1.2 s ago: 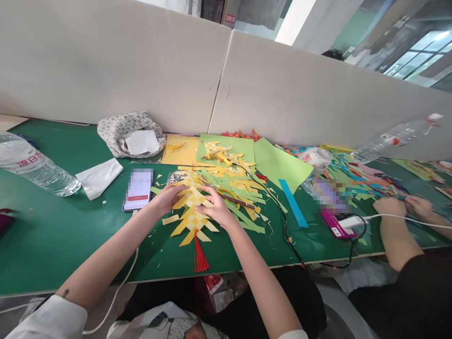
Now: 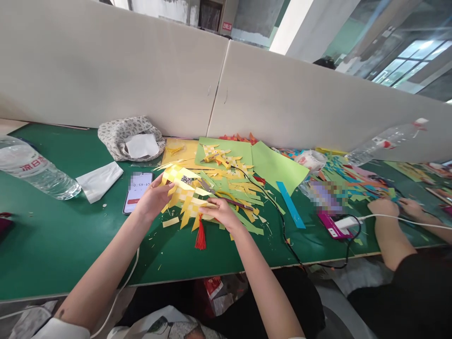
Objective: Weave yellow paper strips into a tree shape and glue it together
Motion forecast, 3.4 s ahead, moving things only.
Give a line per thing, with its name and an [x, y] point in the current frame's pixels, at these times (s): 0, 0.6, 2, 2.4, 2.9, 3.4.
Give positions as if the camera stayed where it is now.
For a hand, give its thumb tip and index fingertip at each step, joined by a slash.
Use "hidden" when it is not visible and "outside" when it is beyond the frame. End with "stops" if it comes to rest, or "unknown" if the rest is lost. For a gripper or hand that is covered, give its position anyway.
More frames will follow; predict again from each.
yellow woven paper tree with red tassel: [188, 195] [194, 171] [196, 139] [194, 143] stops
left hand: [175, 184]/[175, 169] [172, 180]/[169, 156] [172, 166]/[174, 164] [174, 196]/[176, 193] [192, 200]/[196, 192] [193, 203]/[192, 200]
right hand: [199, 209]/[201, 205] [223, 187]/[223, 186] [218, 147]/[217, 146] [221, 197]/[222, 199] [226, 201]/[225, 194] [234, 198]/[239, 195]

